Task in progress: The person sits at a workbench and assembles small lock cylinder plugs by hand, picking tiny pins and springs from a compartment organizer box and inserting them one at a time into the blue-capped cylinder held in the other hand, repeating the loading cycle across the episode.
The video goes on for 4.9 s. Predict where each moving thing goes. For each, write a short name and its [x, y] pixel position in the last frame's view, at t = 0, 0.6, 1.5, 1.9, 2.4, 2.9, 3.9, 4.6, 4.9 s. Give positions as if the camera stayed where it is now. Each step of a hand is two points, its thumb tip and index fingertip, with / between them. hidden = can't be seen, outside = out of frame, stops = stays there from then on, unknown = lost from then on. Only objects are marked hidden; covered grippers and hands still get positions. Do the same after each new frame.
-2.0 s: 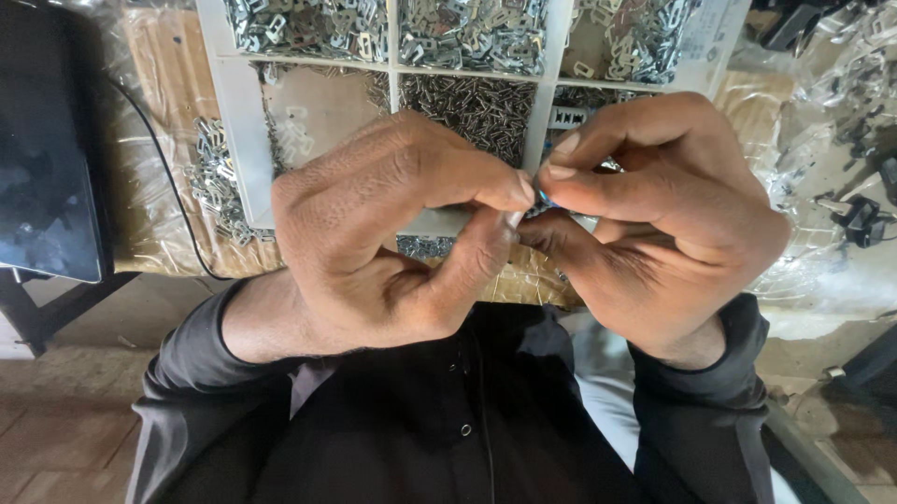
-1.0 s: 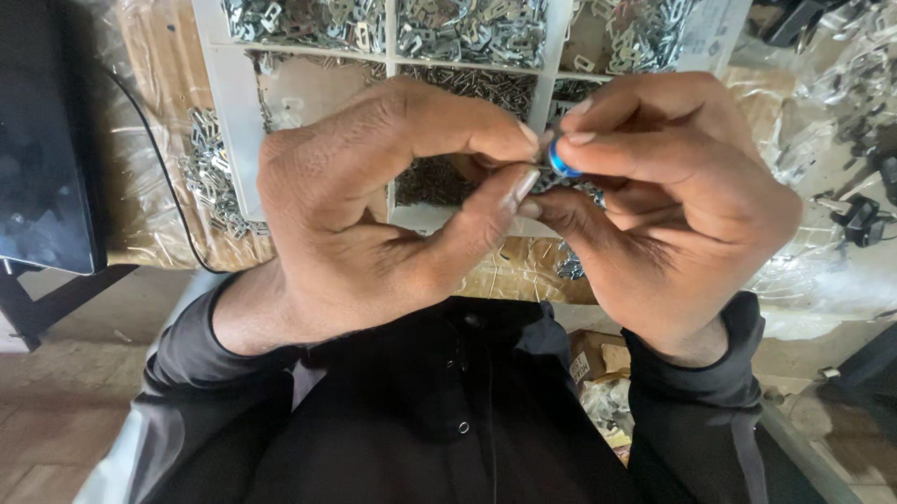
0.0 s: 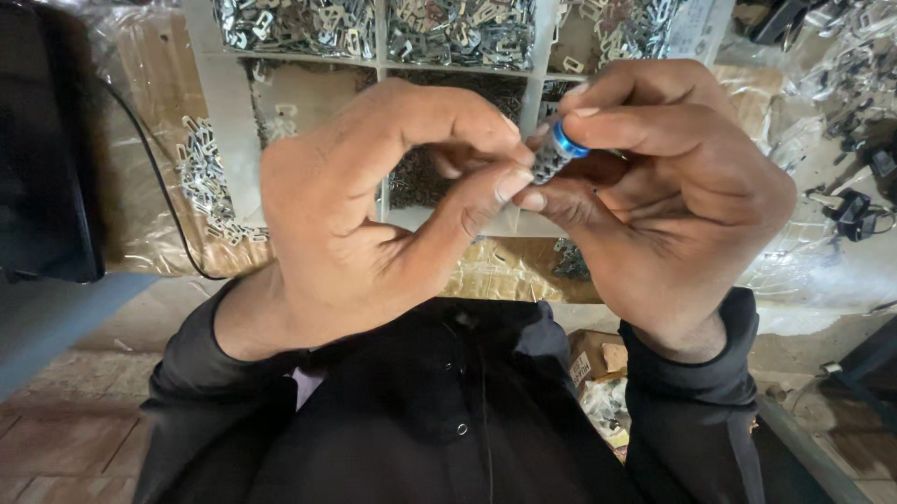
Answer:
blue-capped lock cylinder plug: [556, 150] [570, 135] [560, 154] [557, 180] [561, 142] [546, 169] [547, 165] [563, 385] [602, 357]
left hand: [500, 164]/[480, 139] [493, 140]/[485, 131] [513, 157]/[502, 145] [542, 180]/[521, 163] [498, 152]/[492, 134] [522, 172]/[512, 145] [489, 154]/[489, 153] [562, 296]/[587, 260] [603, 260]/[634, 235]
right hand: [534, 186]/[583, 120] [548, 167]/[589, 98] [539, 177]/[588, 128] [541, 191]/[583, 163] [546, 172]/[596, 114] [538, 178]/[577, 142] [541, 183]/[584, 136] [543, 397]/[584, 382] [572, 369]/[618, 363]

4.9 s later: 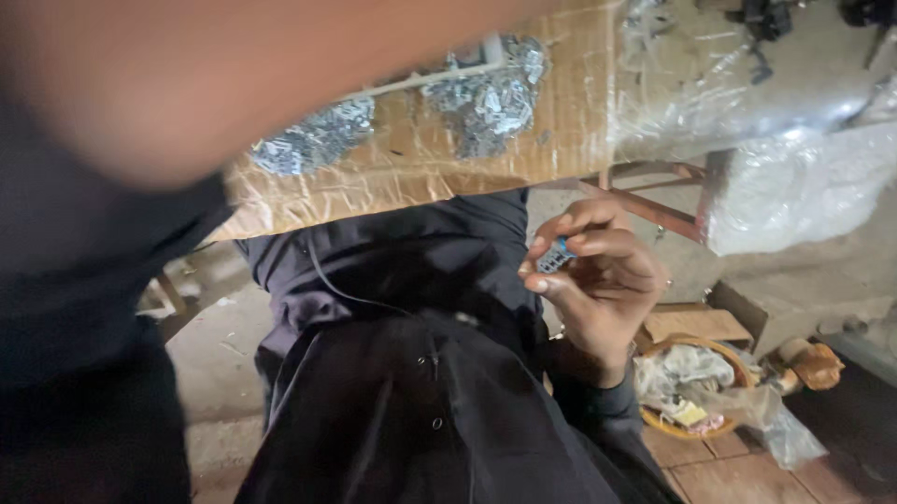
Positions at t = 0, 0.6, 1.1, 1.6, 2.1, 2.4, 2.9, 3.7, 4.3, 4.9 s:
blue-capped lock cylinder plug: [555, 256] [742, 200] [604, 203] [335, 296] [369, 262] [370, 269] [412, 257] [392, 269] [386, 258] [445, 278]
pair of black-headed keys on a ring: hidden [585, 141] [549, 143] stops
left hand: [470, 108]/[490, 72] [524, 214]/[536, 186] [360, 243]/[365, 231] [256, 225]/[219, 169] [264, 257]/[252, 250] [256, 227]/[231, 213] [271, 252]/[255, 246] [371, 238]/[354, 214] [376, 292]/[379, 259] [429, 263]/[422, 212]
right hand: [530, 280]/[570, 256] [677, 214]/[772, 167] [573, 231]/[636, 158] [346, 332]/[327, 284] [369, 293]/[378, 250] [376, 296]/[377, 253] [408, 288]/[415, 231] [401, 300]/[396, 245] [406, 304]/[401, 250] [454, 317]/[449, 263]

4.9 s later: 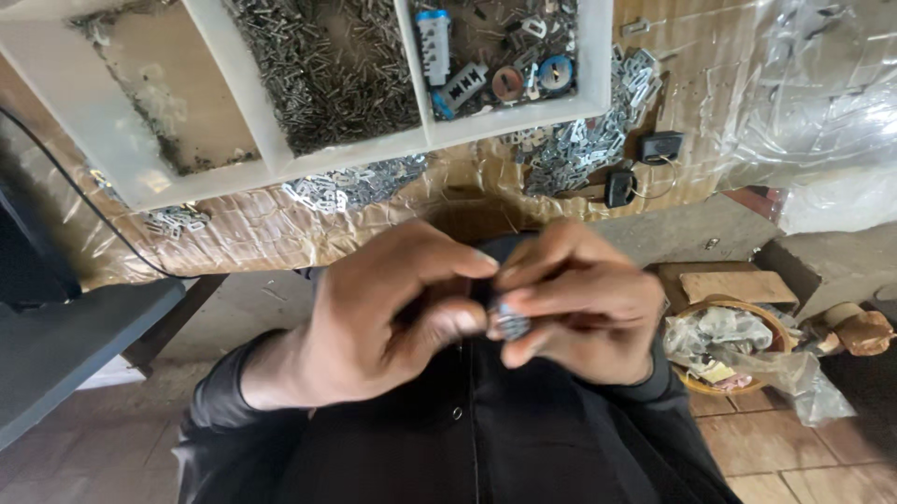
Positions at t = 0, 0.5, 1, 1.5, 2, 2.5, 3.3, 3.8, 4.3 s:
blue-capped lock cylinder plug: [509, 319] [568, 300] [515, 319] [502, 288] [552, 309] [517, 308] [443, 367] [401, 339] hidden
left hand: [491, 299]/[486, 246] [491, 251]/[480, 187] [456, 263]/[471, 250] [480, 311]/[461, 295] [518, 227]/[511, 155] [422, 276]/[442, 266] [413, 375]/[413, 369] [350, 327]/[358, 301] unknown
right hand: [517, 361]/[515, 305] [569, 336]/[589, 290] [513, 350]/[529, 306] [501, 327]/[507, 277] [555, 339]/[571, 286] [512, 335]/[527, 279] [453, 390]/[431, 343] [434, 373]/[412, 319] [415, 342]/[392, 305]

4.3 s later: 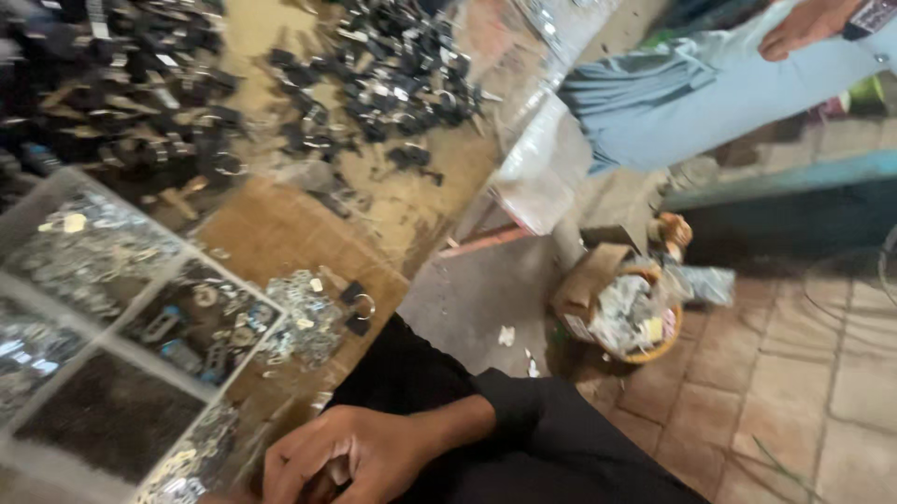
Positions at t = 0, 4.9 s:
right hand: outside [328, 479]/[314, 473]

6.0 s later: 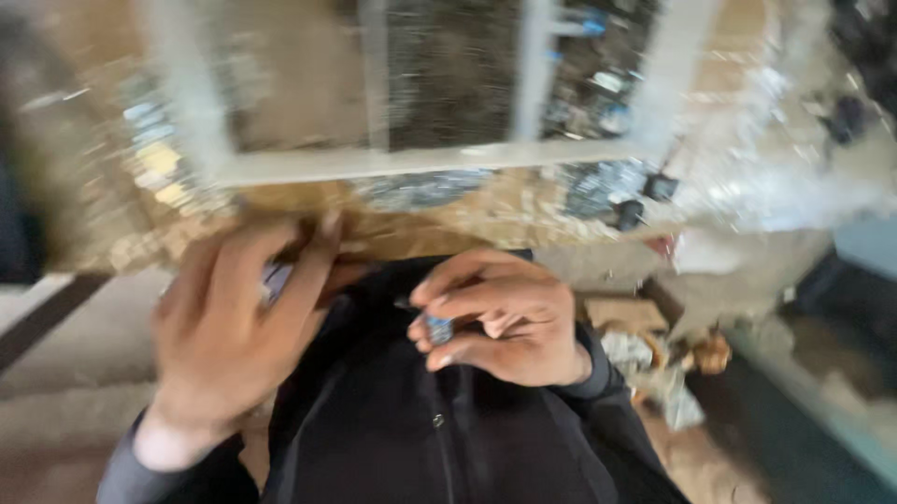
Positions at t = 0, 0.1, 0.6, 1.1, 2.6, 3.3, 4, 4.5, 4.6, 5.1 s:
blue-capped lock cylinder plug: [439, 330] [439, 329] [515, 313] [507, 304] [471, 329] [517, 310] [556, 300] [610, 319] [604, 312] [597, 334]
left hand: [347, 263]/[339, 218] [361, 289]/[369, 272] [386, 298]/[400, 299] [489, 331]/[501, 321] [441, 339]/[463, 331] [450, 254]/[457, 220] [411, 310]/[423, 293] [346, 338]/[357, 331] [316, 289]/[322, 280] [392, 159]/[397, 133]
right hand: [442, 349]/[440, 304] [445, 356]/[441, 309] [508, 341]/[526, 296] [497, 331]/[504, 297] [480, 354]/[478, 308] [515, 347]/[530, 291] [547, 333]/[570, 274] [597, 346]/[635, 298] [595, 340]/[630, 292] [582, 360]/[623, 316]

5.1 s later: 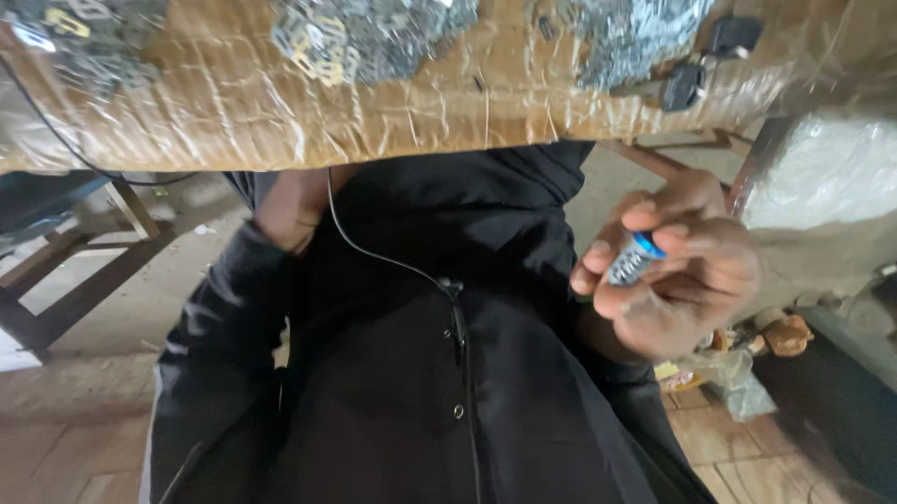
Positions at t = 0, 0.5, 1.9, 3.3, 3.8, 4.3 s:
blue-capped lock cylinder plug: [634, 260] [616, 254] [519, 215] [842, 210] [741, 147] [433, 186]
pair of black-headed keys on a ring: [708, 60] [708, 60] [708, 60] [729, 42] [385, 169] [253, 220]
left hand: [392, 85]/[394, 49] [400, 97]/[404, 67] [419, 192]/[420, 173] [645, 117]/[646, 92] [437, 160]/[436, 87] [360, 218]/[321, 191]
right hand: [614, 298]/[670, 230] [594, 293]/[647, 224] [507, 263]/[535, 185] [863, 221]/[873, 197] [709, 146]/[749, 122] [457, 185]/[454, 164]

